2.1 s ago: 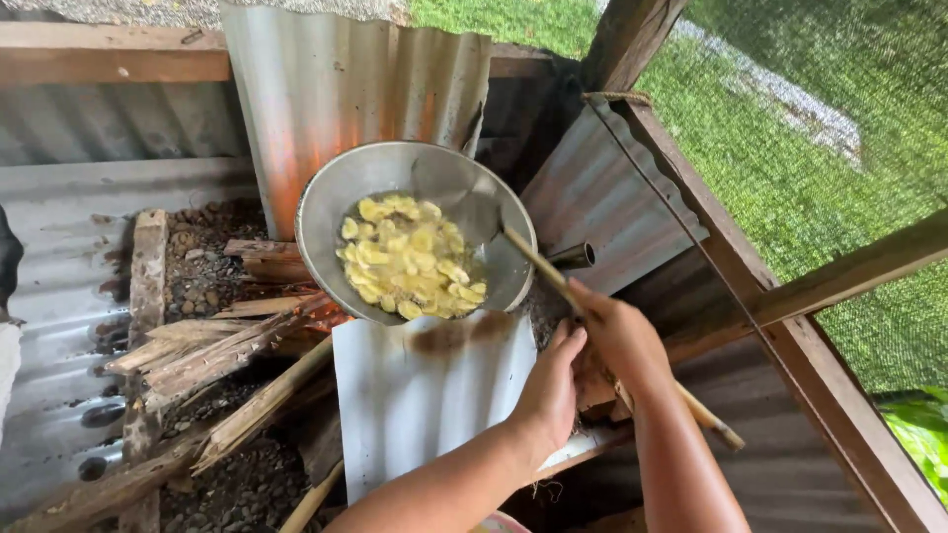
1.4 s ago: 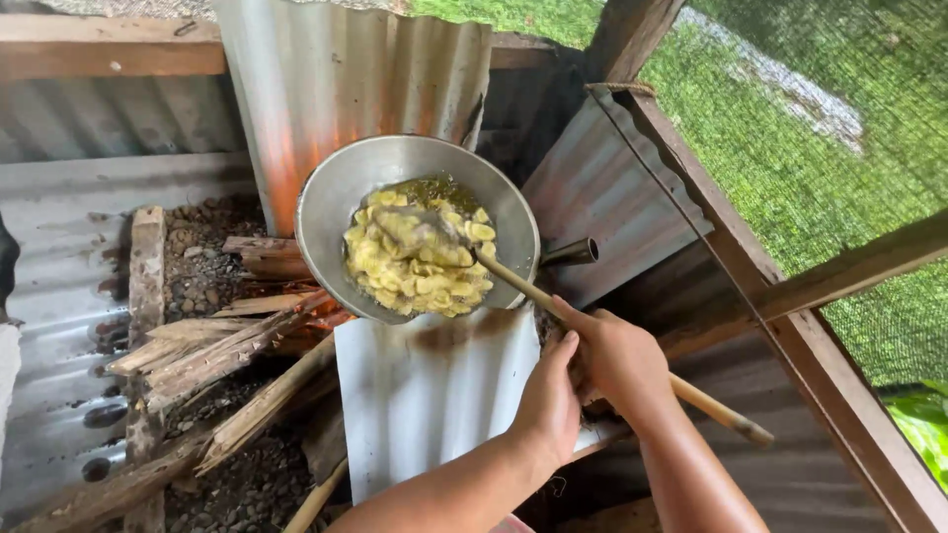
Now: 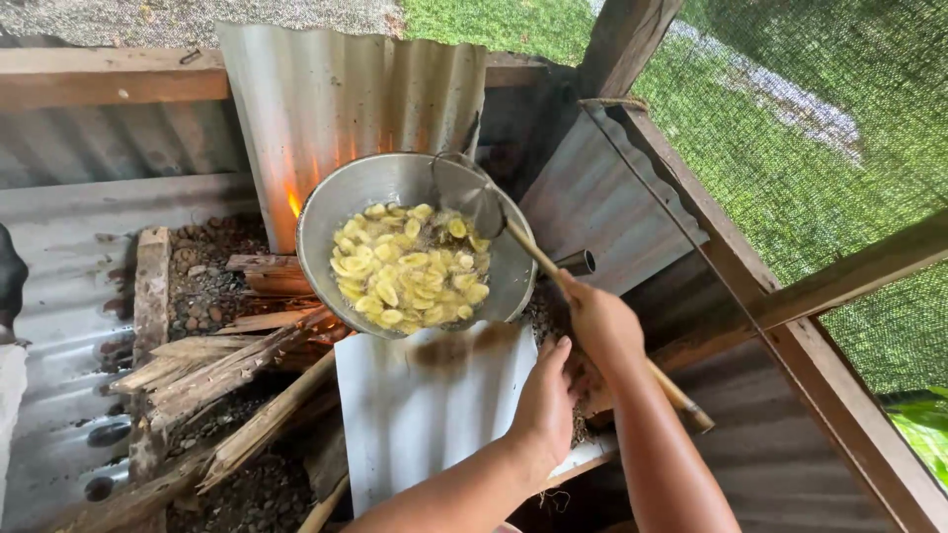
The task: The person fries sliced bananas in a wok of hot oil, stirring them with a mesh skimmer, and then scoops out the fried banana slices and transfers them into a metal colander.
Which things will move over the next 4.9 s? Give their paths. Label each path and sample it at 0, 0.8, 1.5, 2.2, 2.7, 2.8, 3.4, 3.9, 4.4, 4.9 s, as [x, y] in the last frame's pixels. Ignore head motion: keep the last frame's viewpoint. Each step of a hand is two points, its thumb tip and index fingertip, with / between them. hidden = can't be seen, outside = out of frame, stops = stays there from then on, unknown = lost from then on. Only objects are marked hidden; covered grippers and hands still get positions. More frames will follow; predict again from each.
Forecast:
mesh skimmer with wooden handle: [530, 247] [524, 321] [525, 253] [499, 293] [553, 267] [562, 256] [507, 272] [523, 292] [543, 325] [539, 277]
batch of banana slices: [409, 268] [425, 252] [407, 270] [416, 264] [422, 260] [421, 261] [418, 271] [417, 265] [422, 254] [423, 262]
left hand: [565, 343]/[571, 326] [578, 358]/[586, 359] [572, 354]/[573, 334] [562, 354]/[578, 339] [574, 352]/[584, 342] [571, 347]/[570, 335] [557, 341]/[564, 322] [575, 354]/[591, 347] [584, 358]/[598, 340] [582, 351]/[593, 333]
right hand: [572, 299]/[560, 273] [611, 392]/[578, 343] [582, 310]/[570, 281] [578, 356]/[546, 316] [623, 348]/[600, 309] [612, 316]/[598, 282] [554, 318]/[542, 287] [610, 367]/[578, 327] [625, 382]/[601, 339] [583, 323]/[578, 305]

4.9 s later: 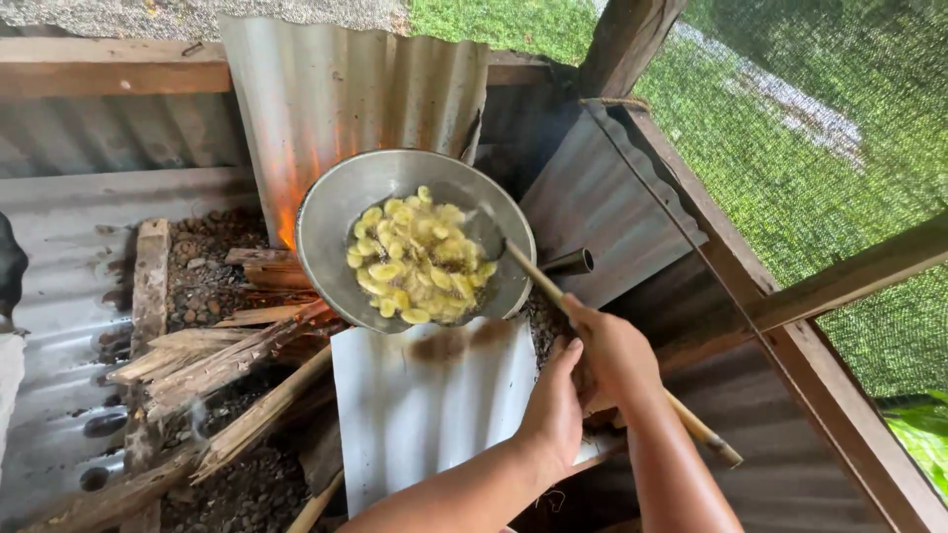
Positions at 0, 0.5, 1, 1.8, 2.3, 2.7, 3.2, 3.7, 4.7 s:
mesh skimmer with wooden handle: [533, 272] [503, 268] [511, 287] [527, 242] [513, 290] [520, 312] [523, 298] [549, 286] [536, 292]
left hand: [575, 346]/[586, 328] [563, 341]/[576, 325] [563, 345]/[580, 336] [567, 341]/[580, 330] [568, 336]/[577, 351] [578, 355]/[604, 359] [575, 365]/[591, 367] [590, 377]/[600, 366] [604, 379]/[615, 415]
right hand: [576, 318]/[572, 301] [547, 297]/[549, 323] [577, 346]/[554, 311] [572, 295]/[567, 266] [587, 361]/[562, 316] [599, 376]/[571, 340] [577, 404]/[576, 379] [583, 426]/[591, 392] [587, 420]/[576, 436]

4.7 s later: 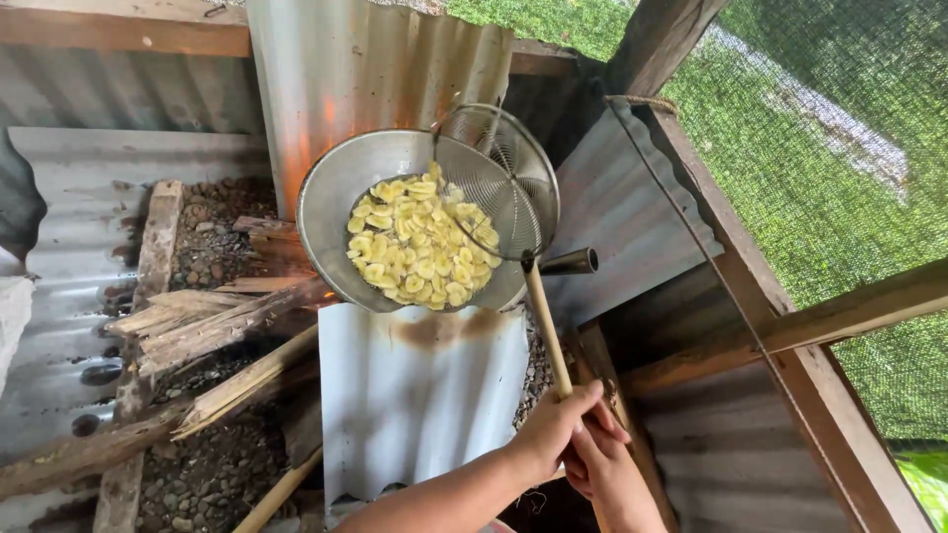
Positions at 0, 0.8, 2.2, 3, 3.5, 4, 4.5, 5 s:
mesh skimmer with wooden handle: [536, 289] [548, 280] [502, 291] [545, 240] [522, 254] [527, 270] [480, 259] [501, 291]
batch of banana slices: [422, 243] [422, 243] [397, 245] [407, 239] [408, 250] [403, 242] [404, 251] [402, 252]
left hand: [595, 384]/[601, 422] [621, 398]/[583, 360] [582, 409]/[554, 343] [574, 403]/[582, 358] [558, 387]/[560, 357] [551, 380]/[549, 351] [537, 364]/[528, 337] [551, 382]/[543, 355]
right hand: [575, 424]/[562, 438] [588, 408]/[570, 394] [598, 370]/[584, 326] [605, 322]/[597, 292] [564, 313]/[559, 289] [573, 338]/[569, 309] [528, 319]/[524, 289] [580, 379]/[559, 332]

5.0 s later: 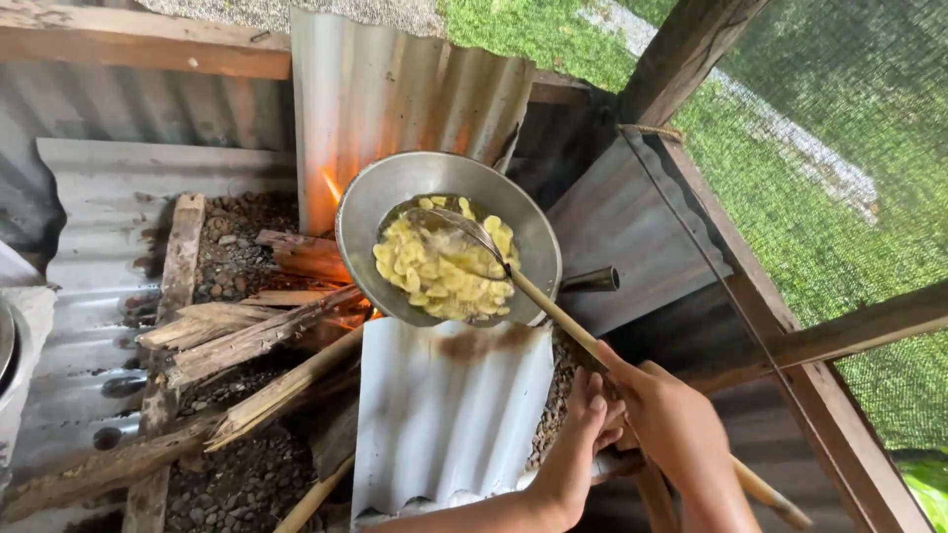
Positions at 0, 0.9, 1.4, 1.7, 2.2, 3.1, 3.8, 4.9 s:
mesh skimmer with wooden handle: [542, 302] [575, 278] [545, 275] [584, 262] [549, 265] [561, 299] [554, 277] [578, 301]
batch of banana slices: [443, 262] [451, 257] [453, 260] [444, 263] [443, 261] [462, 247] [451, 264] [465, 244]
left hand: [596, 391]/[580, 365] [609, 371]/[599, 350] [602, 358]/[584, 339] [612, 362]/[598, 345] [597, 344]/[587, 329] [611, 361]/[631, 360] [599, 352]/[605, 336] [621, 368]/[630, 358]
right hand: [622, 389]/[600, 343] [614, 364]/[608, 309] [592, 320]/[589, 348] [626, 333]/[622, 306] [586, 302]/[581, 336] [644, 387]/[619, 342] [610, 347]/[599, 315] [670, 377]/[647, 338]

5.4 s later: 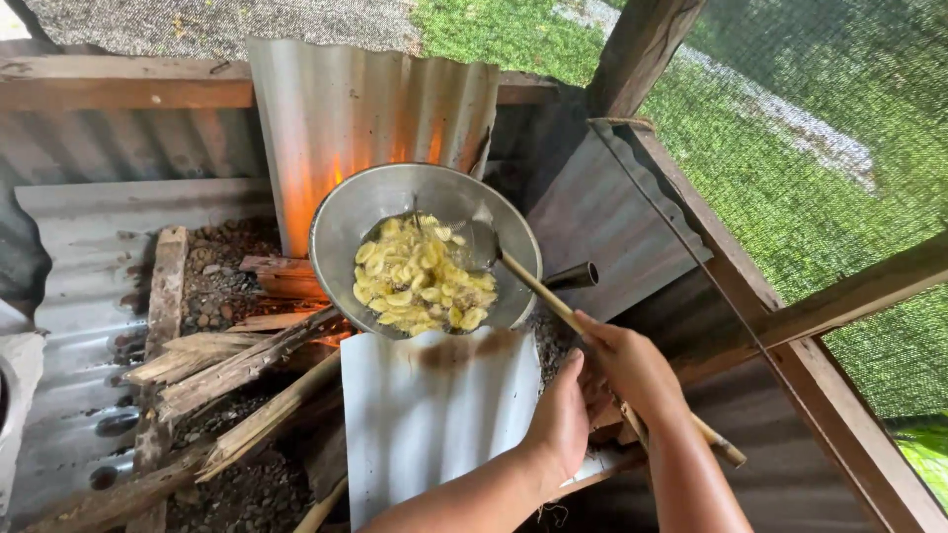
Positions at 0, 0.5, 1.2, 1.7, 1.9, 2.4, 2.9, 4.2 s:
mesh skimmer with wooden handle: [533, 284] [517, 278] [555, 270] [534, 255] [500, 279] [532, 286] [559, 265] [551, 335]
batch of banana slices: [421, 275] [426, 272] [426, 263] [416, 276] [422, 278] [428, 272] [429, 272] [431, 253]
left hand: [573, 356]/[599, 355] [572, 351]/[593, 357] [583, 353]/[610, 357] [569, 348]/[599, 348] [558, 343]/[582, 348] [584, 351]/[607, 363] [583, 356]/[611, 362] [586, 365]/[610, 359]
right hand: [588, 341]/[578, 312] [590, 343]/[572, 313] [628, 351]/[609, 312] [584, 310]/[576, 285] [552, 325]/[541, 297] [612, 371]/[589, 341] [616, 337]/[601, 305] [665, 407]/[625, 362]

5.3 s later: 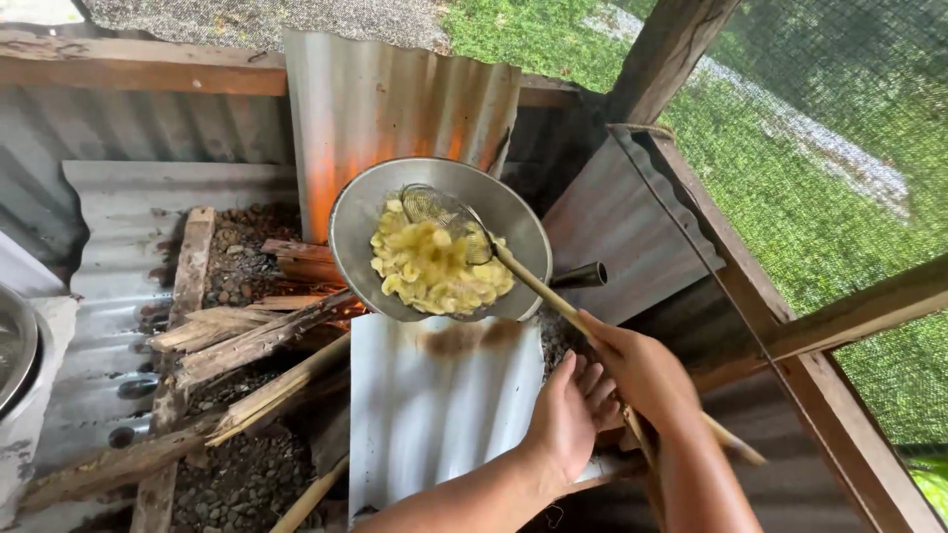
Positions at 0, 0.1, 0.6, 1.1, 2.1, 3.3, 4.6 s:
mesh skimmer with wooden handle: [527, 278] [536, 291] [521, 299] [540, 282] [546, 316] [526, 274] [543, 260]
left hand: [569, 350]/[590, 355] [571, 358]/[587, 362] [583, 360]/[610, 374] [570, 349]/[605, 352] [574, 364]/[605, 360] [570, 352]/[608, 347] [587, 356]/[603, 369]
right hand: [599, 348]/[588, 317] [616, 363]/[597, 324] [597, 364]/[588, 349] [600, 341]/[589, 312] [643, 404]/[612, 353] [593, 339]/[579, 312] [600, 325]/[593, 298]

